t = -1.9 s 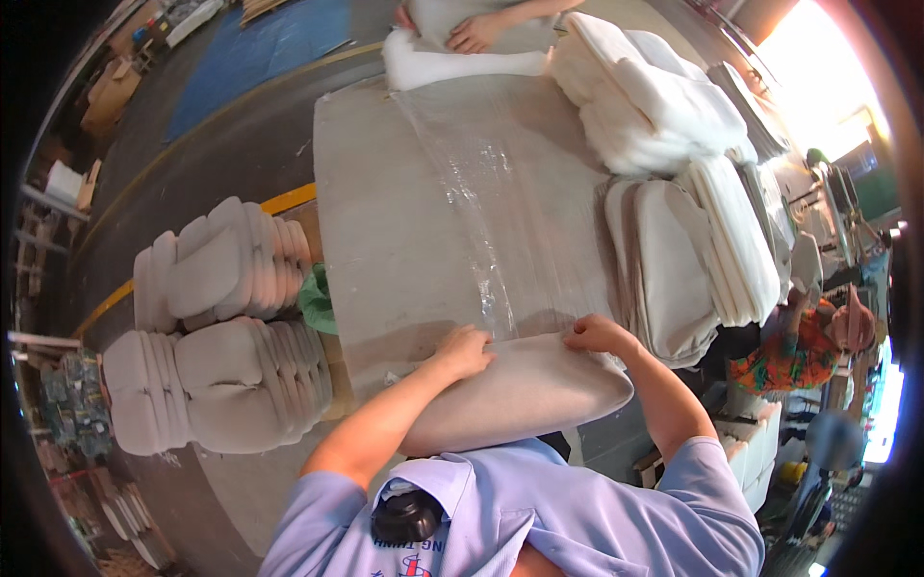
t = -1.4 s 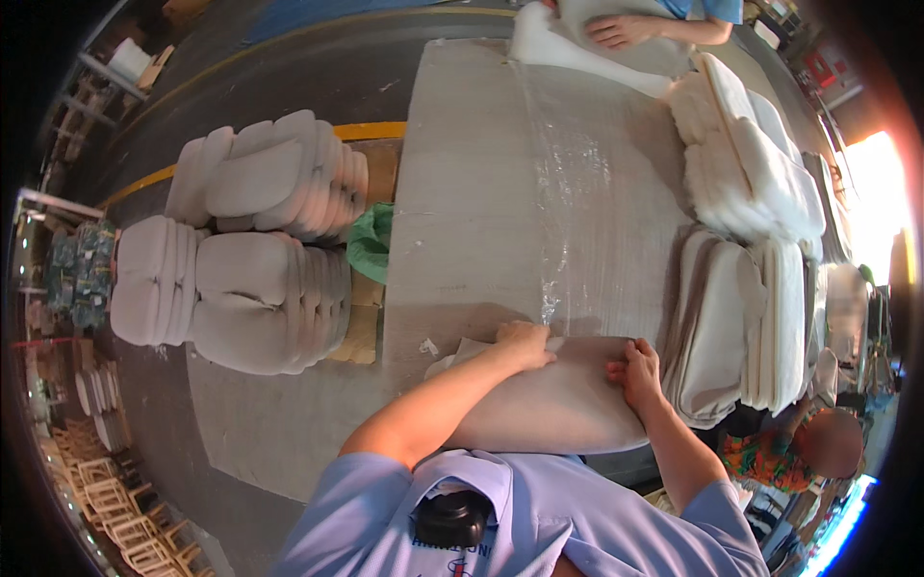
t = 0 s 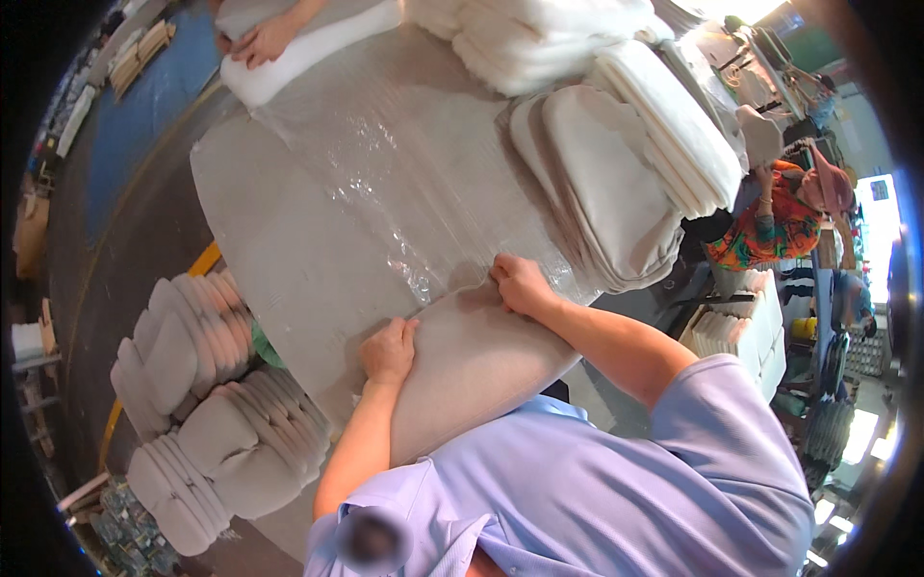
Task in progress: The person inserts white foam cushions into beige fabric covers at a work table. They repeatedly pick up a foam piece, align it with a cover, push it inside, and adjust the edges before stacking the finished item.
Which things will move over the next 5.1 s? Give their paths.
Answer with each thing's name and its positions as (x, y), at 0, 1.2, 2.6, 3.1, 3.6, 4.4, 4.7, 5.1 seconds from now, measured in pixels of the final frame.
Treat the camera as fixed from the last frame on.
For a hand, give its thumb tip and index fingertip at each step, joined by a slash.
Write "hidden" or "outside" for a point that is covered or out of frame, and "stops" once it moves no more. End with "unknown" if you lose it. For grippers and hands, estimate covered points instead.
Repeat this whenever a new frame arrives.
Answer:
cushion in beige fabric cover: (469, 361) (409, 324) (434, 359) (448, 320) (453, 298) (468, 293) (479, 293) (464, 276)
left hand: (414, 323)/(402, 333) (349, 379)/(322, 345) (403, 370)/(367, 342) (283, 379)/(274, 338) (498, 365)/(437, 222) (509, 188)/(482, 142) (505, 195)/(484, 147) (493, 187)/(474, 149)
right hand: (493, 272)/(494, 277) (607, 241)/(551, 236) (518, 369)/(523, 317) (546, 315)/(563, 276) (474, 281)/(441, 277) (551, 178)/(528, 163) (541, 135)/(514, 131) (501, 129)/(475, 151)

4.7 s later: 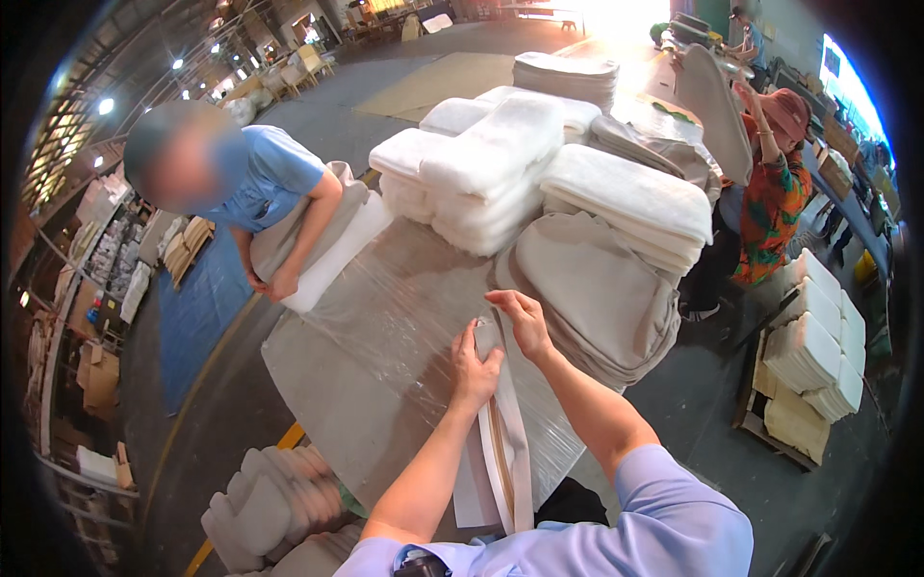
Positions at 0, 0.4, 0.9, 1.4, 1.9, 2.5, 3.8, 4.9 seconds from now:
cushion in beige fabric cover: (498, 430) (477, 421) (476, 415) (473, 417) (478, 415) (474, 414) (470, 409) (445, 436)
left hand: (494, 348)/(466, 317) (478, 347)/(458, 322) (454, 333)/(463, 329) (467, 331)/(469, 318) (472, 325)/(475, 314) (466, 325)/(460, 322) (459, 324)/(458, 324) (416, 340)/(410, 326)
right hand: (501, 291)/(484, 295) (474, 298)/(464, 320) (468, 303)/(469, 328) (470, 303)/(475, 322) (473, 303)/(477, 324) (480, 298)/(464, 317) (463, 297)/(466, 321) (460, 317)/(439, 341)

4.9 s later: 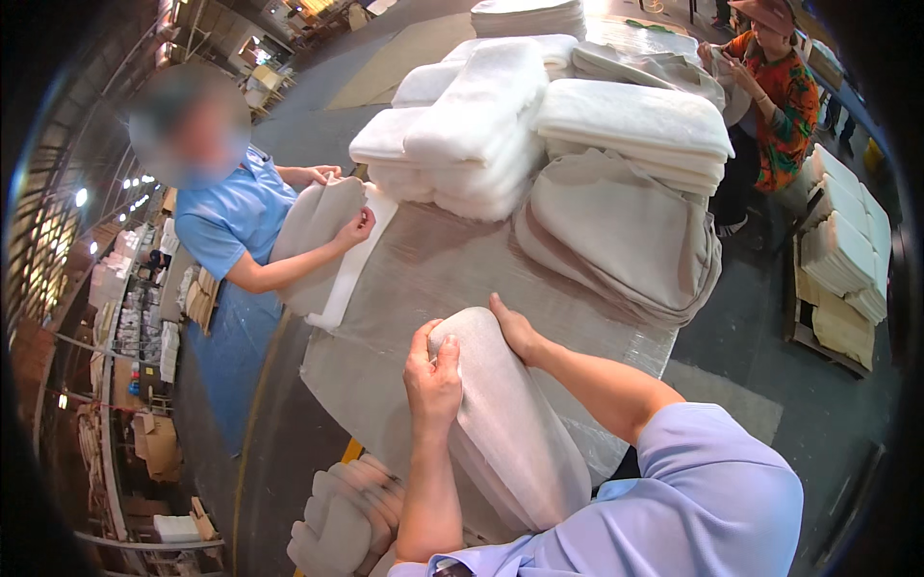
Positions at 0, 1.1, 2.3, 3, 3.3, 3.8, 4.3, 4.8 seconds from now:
cushion in beige fabric cover: (505, 426) (461, 485) (533, 449) (521, 387) (526, 385) (555, 373) (545, 372) (579, 352)
left hand: (451, 337)/(440, 322) (343, 492)/(336, 475) (483, 556)/(494, 548) (569, 498)/(547, 504) (598, 480)/(571, 481) (544, 369)/(507, 360) (444, 319)/(445, 317) (453, 288)/(460, 289)
right hand: (492, 293)/(476, 322) (563, 435)/(567, 449) (523, 312)/(518, 348) (464, 280)/(471, 285) (440, 284)/(443, 285) (470, 306)/(451, 309) (463, 285)/(456, 290) (452, 275)/(457, 275)

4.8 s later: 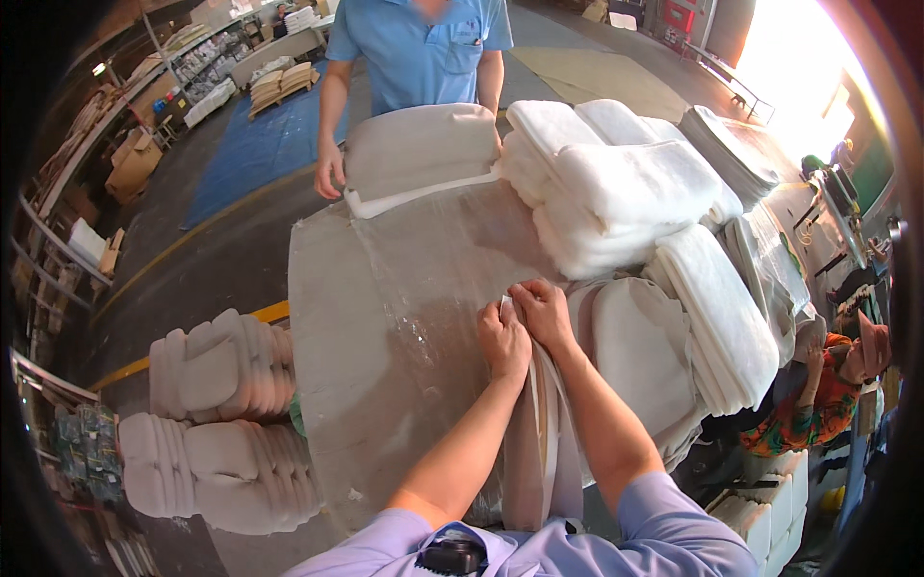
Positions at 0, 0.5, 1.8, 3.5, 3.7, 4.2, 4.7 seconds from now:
cushion in beige fabric cover: (540, 433) (543, 416) (540, 395) (515, 385) (520, 384) (523, 388) (527, 392)
left hand: (504, 298)/(505, 302) (526, 306)/(527, 306) (520, 348)/(546, 360) (493, 252)/(503, 258) (497, 250)/(507, 257) (506, 252)/(514, 258) (516, 257)/(518, 259)
right hand: (512, 287)/(513, 288) (537, 297)/(534, 302) (547, 314)/(541, 320) (516, 220)/(491, 224) (521, 236)/(497, 232) (521, 245)/(507, 237) (518, 296)/(508, 281)

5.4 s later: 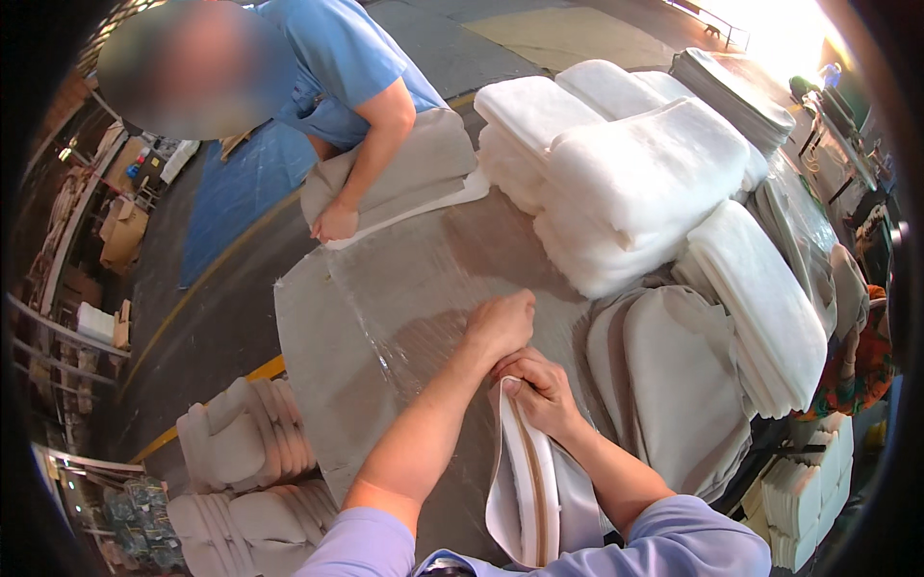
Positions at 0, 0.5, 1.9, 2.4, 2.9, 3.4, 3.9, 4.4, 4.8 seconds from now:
cushion in beige fabric cover: (537, 473) (543, 446) (562, 435) (532, 455) (484, 460) (458, 472) (528, 529) (530, 532) (521, 526)
left hand: (531, 303)/(525, 297) (482, 317)/(517, 312) (509, 308)/(512, 310) (476, 477)/(499, 447) (441, 464)/(429, 455) (396, 460)/(411, 453) (499, 512)/(498, 500) (486, 526)/(491, 511) (473, 534)/(463, 517)
right hand: (501, 382)/(500, 377) (571, 301)/(526, 310) (601, 371)/(578, 365) (568, 482)/(550, 460) (544, 461)/(544, 443) (599, 444)/(582, 404) (615, 520)/(617, 489) (559, 495)/(564, 469) (553, 489)/(556, 473)

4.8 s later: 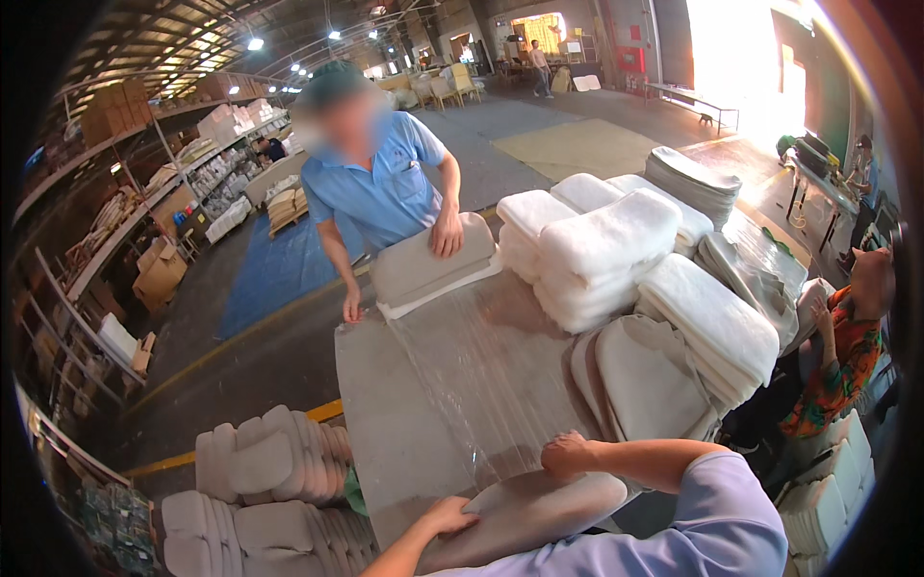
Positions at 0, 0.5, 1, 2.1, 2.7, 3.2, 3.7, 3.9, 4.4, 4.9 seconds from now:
left hand: (483, 519)/(476, 510) (500, 497)/(492, 493) (503, 476)/(494, 482) (467, 505)/(457, 516) (475, 506)/(466, 497) (503, 492)/(494, 499) (500, 485)/(489, 494) (486, 497)/(478, 507) (477, 497)/(473, 502) (425, 552)/(446, 554)
right hand: (554, 479)/(557, 470) (524, 477)/(528, 472) (511, 477)/(521, 472) (541, 473)/(557, 471) (534, 491)/(539, 475) (518, 491)/(527, 483) (516, 482)/(525, 477) (538, 474)/(548, 469) (542, 464)/(547, 458) (612, 463)/(595, 478)

